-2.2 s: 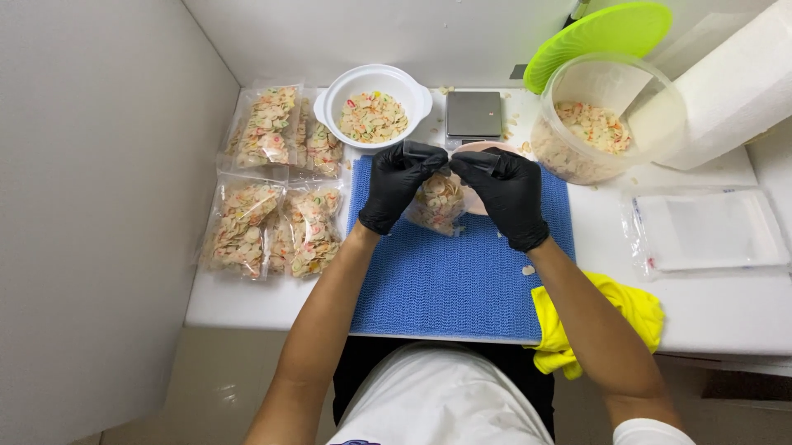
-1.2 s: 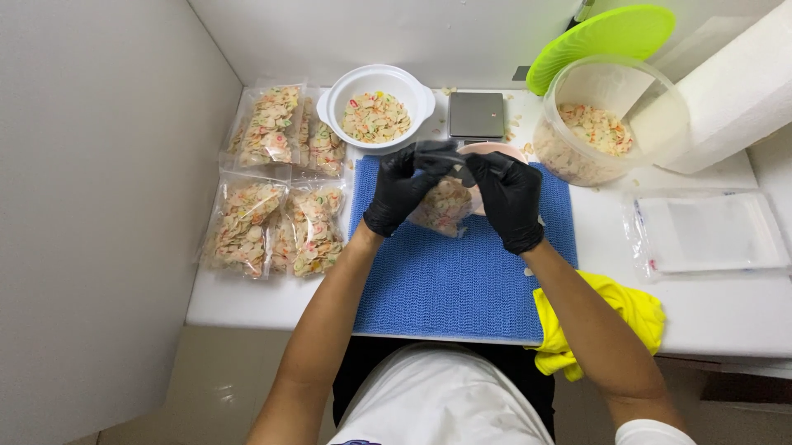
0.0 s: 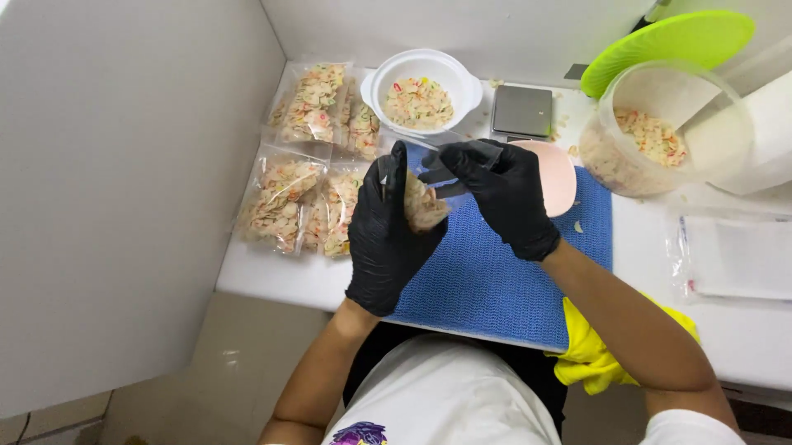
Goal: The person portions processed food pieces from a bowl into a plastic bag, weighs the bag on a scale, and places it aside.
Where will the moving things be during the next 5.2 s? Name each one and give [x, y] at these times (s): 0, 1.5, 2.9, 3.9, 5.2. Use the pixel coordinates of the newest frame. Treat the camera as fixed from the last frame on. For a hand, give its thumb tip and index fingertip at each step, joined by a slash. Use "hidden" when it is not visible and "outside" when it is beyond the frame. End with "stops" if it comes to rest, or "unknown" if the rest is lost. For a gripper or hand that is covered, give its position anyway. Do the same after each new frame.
clear zip bag of food pieces: [423, 195] [479, 167] [483, 186] [480, 198] [456, 162]
pink bowl: [540, 178] [540, 178] [619, 50] [526, 92] [534, 91]
left hand: [452, 194]/[391, 153] [460, 168]/[439, 193] [508, 172]/[509, 122] [503, 175]/[500, 143] [453, 160]/[438, 94]
right hand: [439, 148]/[437, 150] [522, 144]/[521, 172] [639, 104]/[623, 103] [582, 135]/[576, 106] [540, 136]/[539, 99]

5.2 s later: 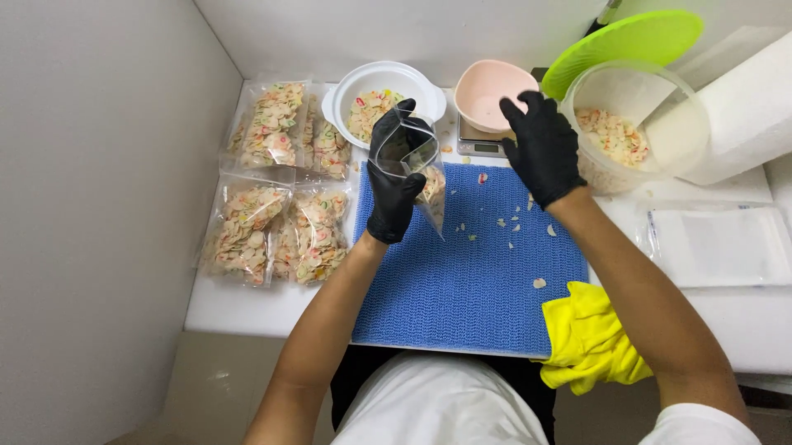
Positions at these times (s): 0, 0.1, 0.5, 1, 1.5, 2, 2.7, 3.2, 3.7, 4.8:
clear zip bag of food pieces: [421, 176] [420, 175] [423, 176] [450, 178] [466, 184] [462, 183] [466, 185] [466, 188] [465, 192] [462, 203]
left hand: [416, 176]/[396, 106] [417, 177]/[400, 108] [422, 177]/[403, 108] [426, 136]/[423, 99] [442, 130]/[445, 132] [452, 135]/[449, 132] [455, 143]/[452, 137] [467, 153]/[459, 142] [468, 156]/[462, 152] [469, 163]/[467, 154]
right hand: [507, 138]/[502, 101] [481, 140]/[481, 123] [469, 166]/[463, 154] [459, 177]/[472, 156] [501, 146]/[501, 151] [495, 148]/[492, 148] [499, 146]/[498, 148] [488, 153]/[498, 147] [486, 159]/[492, 151] [484, 165]/[479, 164]

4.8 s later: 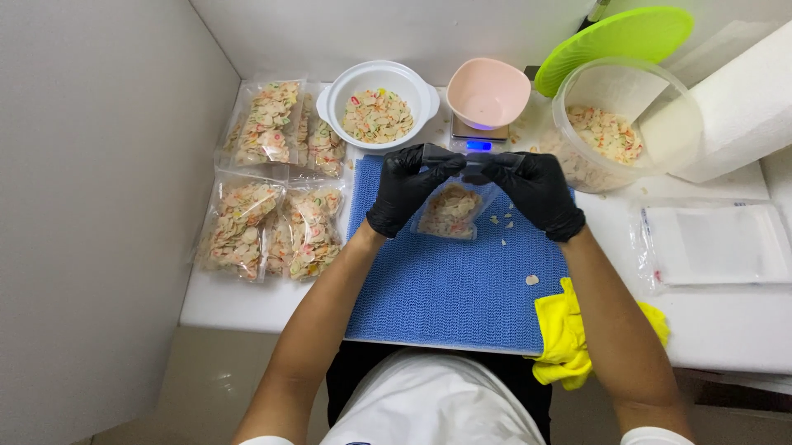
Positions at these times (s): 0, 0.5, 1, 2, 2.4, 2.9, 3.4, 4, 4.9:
clear zip bag of food pieces: [453, 200] [453, 207] [446, 317] [265, 214] [253, 207] stops
left hand: [460, 161]/[458, 152] [462, 190]/[458, 176] [451, 348]/[435, 270] [280, 226]/[235, 192] [334, 214]/[305, 182] [522, 276]/[525, 247] [623, 275]/[619, 220] [649, 254]/[682, 248] [659, 286]/[667, 251]
right hand: [476, 163]/[470, 161] [489, 182]/[488, 176] [487, 283]/[487, 281] [653, 278]/[692, 253] [659, 270]/[688, 253] [735, 252]/[775, 245] [788, 256]/outside [720, 264]/[780, 246] [720, 262]/[778, 244]

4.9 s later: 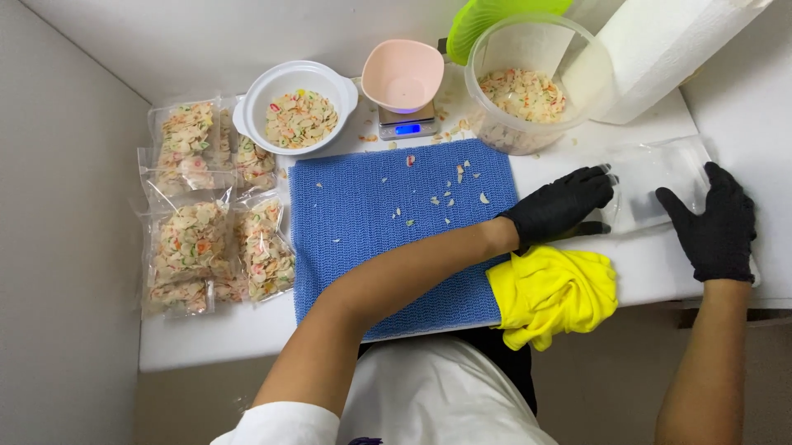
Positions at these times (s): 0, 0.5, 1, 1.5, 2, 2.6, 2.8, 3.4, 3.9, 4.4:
pack of empty plastic bags: [653, 184] [653, 185] [650, 184] [645, 187] [644, 186] [623, 193] stops
empty clear zip bag: hidden hidden hidden [620, 198] [568, 211] [379, 139] [375, 140] [370, 146] [350, 131] [380, 131]
left hand: [609, 230]/[611, 195] [597, 199]/[623, 199] [597, 220]/[620, 216] [586, 221]/[599, 214] [517, 217]/[543, 210] [354, 134]/[357, 124] [313, 134]/[318, 124] [335, 153]/[271, 149] [397, 200]/[386, 186] [388, 186]/[385, 178]
right hand: [664, 195]/[712, 166] [663, 194]/[712, 165] [659, 194]/[706, 165] [657, 198]/[706, 174] [660, 197]/[713, 173] [406, 177]/[425, 146] [442, 108]/[462, 74] [432, 136]/[412, 126] [388, 208]/[382, 165] [390, 191]/[386, 159]

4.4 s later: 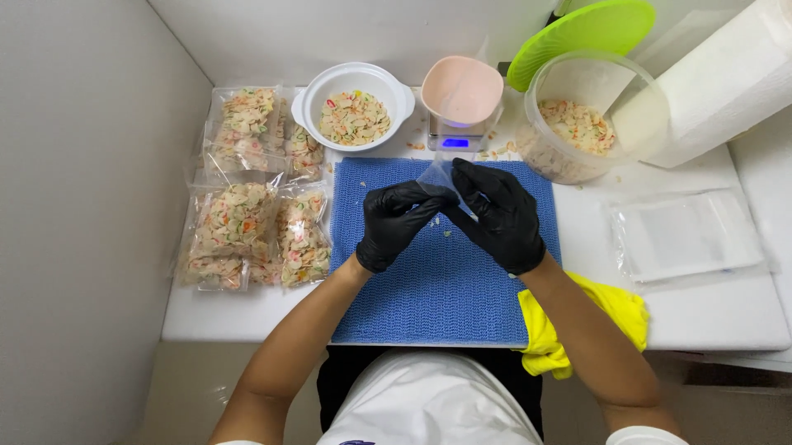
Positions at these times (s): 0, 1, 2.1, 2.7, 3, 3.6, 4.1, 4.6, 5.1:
empty clear zip bag: [445, 142] [418, 155] [416, 161] [414, 161] [413, 161] [395, 165] [410, 159] [412, 160] [416, 135]
left hand: [445, 195]/[443, 187] [456, 192]/[441, 182] [438, 193]/[431, 180] [450, 194]/[439, 179] [445, 196]/[435, 182] [437, 187]/[423, 193] [440, 185]/[431, 200] [437, 192]/[435, 190] [454, 183]/[444, 173]
right hand: [443, 201]/[449, 169] [437, 200]/[440, 168] [438, 203]/[440, 177] [443, 195]/[441, 179] [442, 193]/[440, 183] [433, 214]/[429, 196] [450, 191]/[440, 180] [441, 186]/[439, 169] [457, 178]/[451, 177]

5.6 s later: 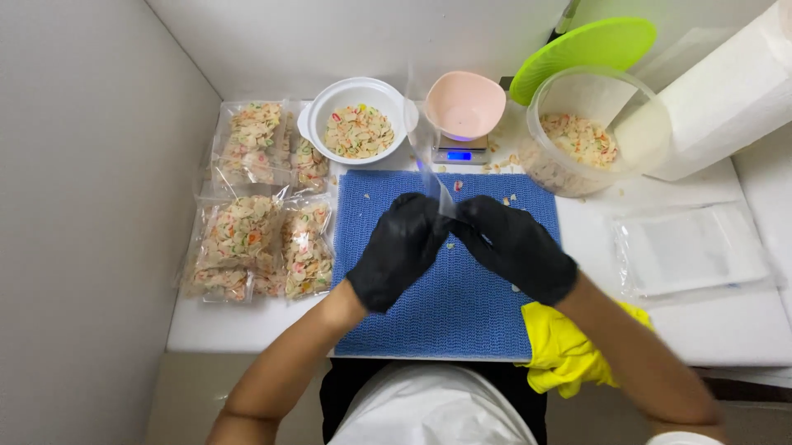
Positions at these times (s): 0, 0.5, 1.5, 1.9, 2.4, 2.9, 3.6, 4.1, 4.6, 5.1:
empty clear zip bag: [426, 155] [420, 349] [411, 177] [421, 206] [425, 301] [457, 220] [442, 222] [461, 250] [419, 221] [402, 208]
left hand: [461, 220]/[442, 240] [463, 354]/[453, 353] [469, 241]/[458, 261] [469, 248]/[465, 243] [423, 273]/[420, 255] [440, 330]/[394, 203] [362, 159]/[369, 118] [461, 309]/[491, 216] [453, 243]/[469, 195] [370, 141]/[427, 135]
right hand: [458, 225]/[454, 216] [491, 389]/[504, 392] [501, 273]/[494, 265] [484, 260]/[473, 237] [494, 266]/[468, 242] [442, 311]/[459, 233] [437, 312]/[421, 248] [446, 293]/[434, 260] [505, 240]/[491, 209] [535, 141]/[519, 150]

